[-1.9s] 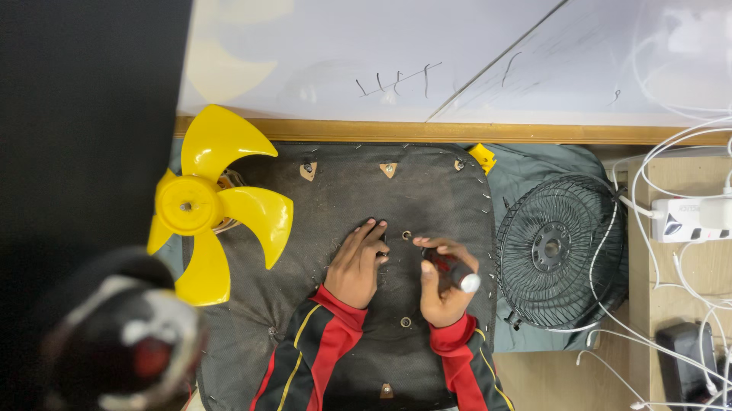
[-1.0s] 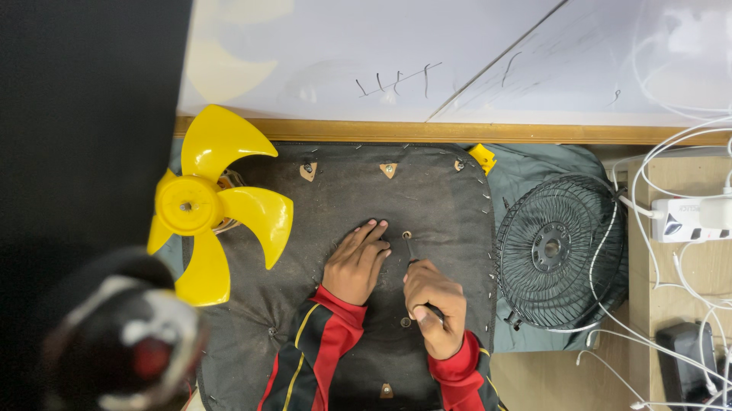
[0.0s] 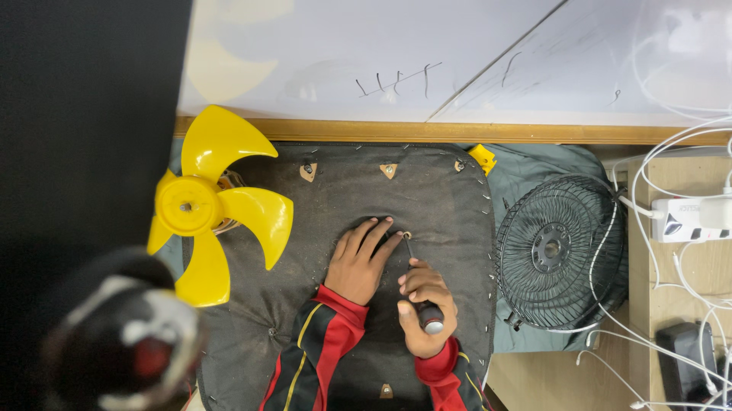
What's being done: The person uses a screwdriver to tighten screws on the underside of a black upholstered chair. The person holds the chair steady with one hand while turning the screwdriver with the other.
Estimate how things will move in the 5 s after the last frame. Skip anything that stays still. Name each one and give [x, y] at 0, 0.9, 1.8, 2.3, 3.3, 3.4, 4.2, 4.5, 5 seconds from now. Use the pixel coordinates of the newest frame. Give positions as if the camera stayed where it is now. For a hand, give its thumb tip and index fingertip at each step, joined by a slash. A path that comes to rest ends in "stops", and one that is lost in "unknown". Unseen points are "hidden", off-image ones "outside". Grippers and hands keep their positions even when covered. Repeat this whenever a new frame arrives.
red and black screwdriver: [423, 299] [422, 288] [472, 281] [494, 282] [486, 278] [485, 278] [487, 280] [487, 279] [498, 273]
left hand: [383, 252]/[397, 232] [385, 256]/[392, 242] [393, 261]/[392, 247] [388, 248]/[401, 235] [393, 237]/[403, 226] [392, 238]/[403, 227] [404, 241]/[408, 233] stops
right hand: [399, 302]/[413, 295] [407, 264]/[417, 239] [420, 253]/[420, 251] [436, 257]/[437, 254] [430, 258]/[430, 254] [429, 259]/[429, 255] [432, 258]/[434, 253] [432, 258]/[433, 254] [439, 258]/[438, 251]

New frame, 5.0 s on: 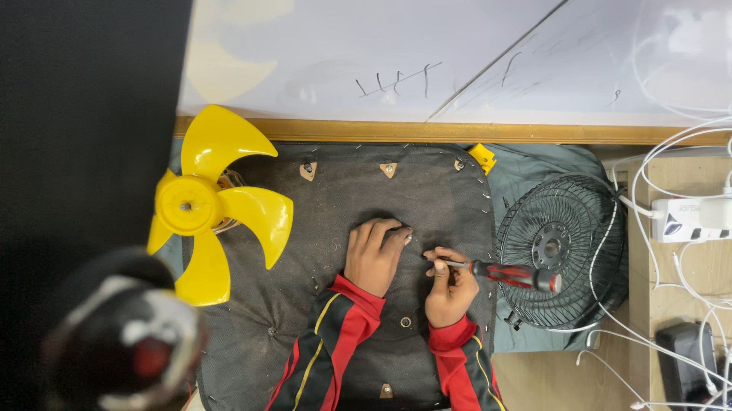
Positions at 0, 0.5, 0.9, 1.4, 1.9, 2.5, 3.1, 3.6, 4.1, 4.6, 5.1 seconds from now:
red and black screwdriver: [499, 273] [440, 251] [432, 253] [446, 267] [435, 263] [483, 272] [475, 251] [483, 255] [485, 254] [480, 254] [477, 253]
small dark screw: [407, 239] hidden hidden hidden hidden hidden [390, 240] [396, 237] [399, 236] [403, 234] [406, 232]
left hand: [407, 239]/[408, 228] [407, 239]/[407, 229] [405, 244]/[403, 236] [406, 238]/[407, 228] [400, 243]/[400, 233] [405, 240]/[403, 232] [397, 237]/[388, 238] [391, 241]/[386, 246] [381, 237]/[392, 210] [396, 240]/[406, 226] [416, 239]/[406, 225]
right hand: [439, 258]/[438, 252] [458, 276]/[454, 268] [454, 276]/[457, 272] [464, 285]/[465, 280] [456, 284]/[458, 280] [466, 294]/[458, 290] [457, 275]/[444, 280] [462, 278]/[448, 282] [461, 278]/[449, 282] [458, 277]/[446, 281] [455, 277]/[444, 281]

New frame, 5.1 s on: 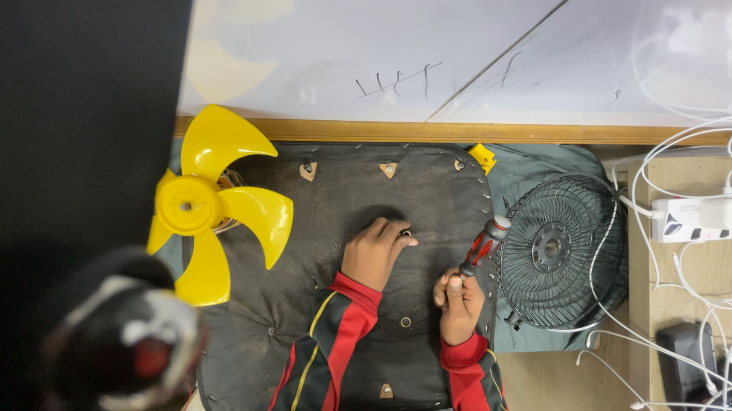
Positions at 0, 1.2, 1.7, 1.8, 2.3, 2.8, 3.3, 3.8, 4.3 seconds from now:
red and black screwdriver: [477, 253] [495, 235] [469, 240] [458, 246] [451, 268] [442, 215] [430, 225] [435, 224] [460, 241]
left hand: [416, 239]/[405, 225] [391, 281]/[397, 246] [401, 288]/[400, 238] [400, 292]/[399, 238] [403, 294]/[399, 247] [403, 293]/[400, 239] [401, 289]/[400, 244] stops
right hand: [454, 278]/[444, 282] [448, 246]/[449, 243] [423, 237]/[427, 235] [419, 237]/[422, 239] [405, 241]/[407, 240] [414, 230]/[412, 226] [413, 241]/[416, 230] [415, 236]/[418, 225] [420, 244]/[420, 231]

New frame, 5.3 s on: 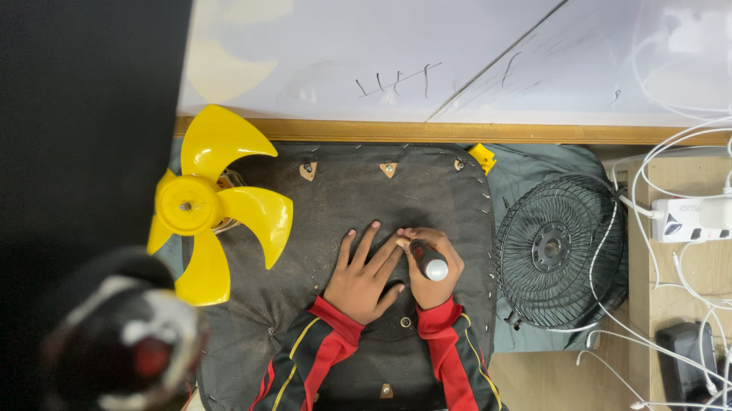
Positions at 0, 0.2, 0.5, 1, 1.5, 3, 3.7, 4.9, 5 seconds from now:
red and black screwdriver: [423, 256] [427, 245] [443, 240] [454, 234] [449, 244] [476, 232] [480, 233] [483, 240] [483, 240]
left hand: [401, 286]/[398, 245] [401, 287]/[400, 243] [401, 286]/[399, 242] [402, 285]/[402, 240] [400, 241]/[400, 227] [404, 243]/[405, 227] [407, 240]/[403, 226] stops
right hand: [402, 238]/[414, 233] [410, 239]/[406, 234] [406, 236]/[414, 233] [411, 236]/[418, 232] [407, 238]/[419, 234] [427, 232]/[431, 228] stops

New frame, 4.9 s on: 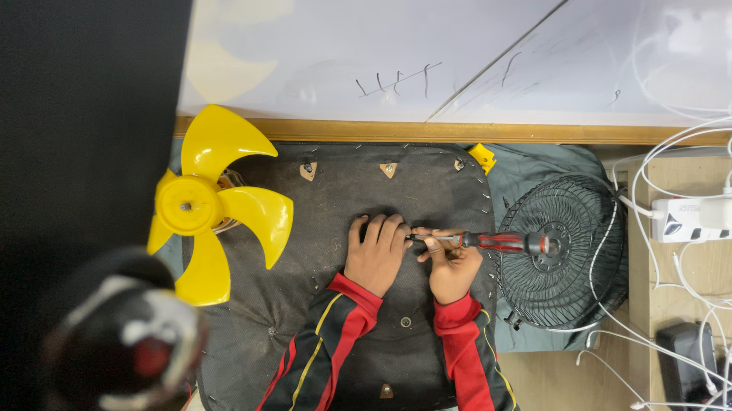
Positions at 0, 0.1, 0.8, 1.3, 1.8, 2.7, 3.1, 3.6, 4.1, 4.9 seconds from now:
red and black screwdriver: [484, 241] [484, 241] [487, 235] [490, 232] [499, 236] [494, 251] [488, 247] [484, 242] [487, 267] [463, 271]
left hand: [411, 240]/[404, 226] [411, 241]/[404, 227] [408, 245]/[412, 223] [405, 240]/[413, 219] [408, 249]/[425, 229] [402, 250]/[414, 231] [404, 249]/[411, 239] [410, 247]/[412, 239] [405, 245]/[412, 235] [406, 242]/[412, 233]
right hand: [429, 236]/[434, 232] [429, 237]/[435, 232] [432, 237]/[437, 232] [435, 236]/[440, 230] [439, 237]/[448, 231] [437, 240]/[444, 235] [433, 239]/[438, 235] [430, 239]/[435, 235] [431, 248]/[439, 245] [417, 246]/[422, 243]

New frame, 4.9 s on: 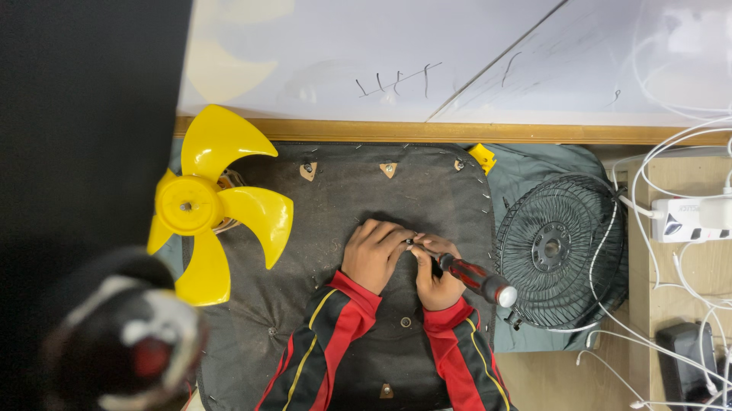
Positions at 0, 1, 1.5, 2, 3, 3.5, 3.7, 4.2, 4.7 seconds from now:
red and black screwdriver: [463, 271] [455, 248] [467, 240] [469, 271] [453, 266] [446, 246] [455, 243] [460, 254] [483, 264]
left hand: [406, 241]/[412, 233] [402, 243]/[406, 236] [405, 242]/[411, 220] stops
right hand: [417, 246]/[422, 243] [414, 241]/[422, 238] [421, 237]/[425, 233] [421, 244]/[428, 243] [415, 243]/[421, 243] [409, 237]/[419, 233] [419, 239]/[419, 232] [405, 244]/[424, 242] [432, 243]/[456, 238]

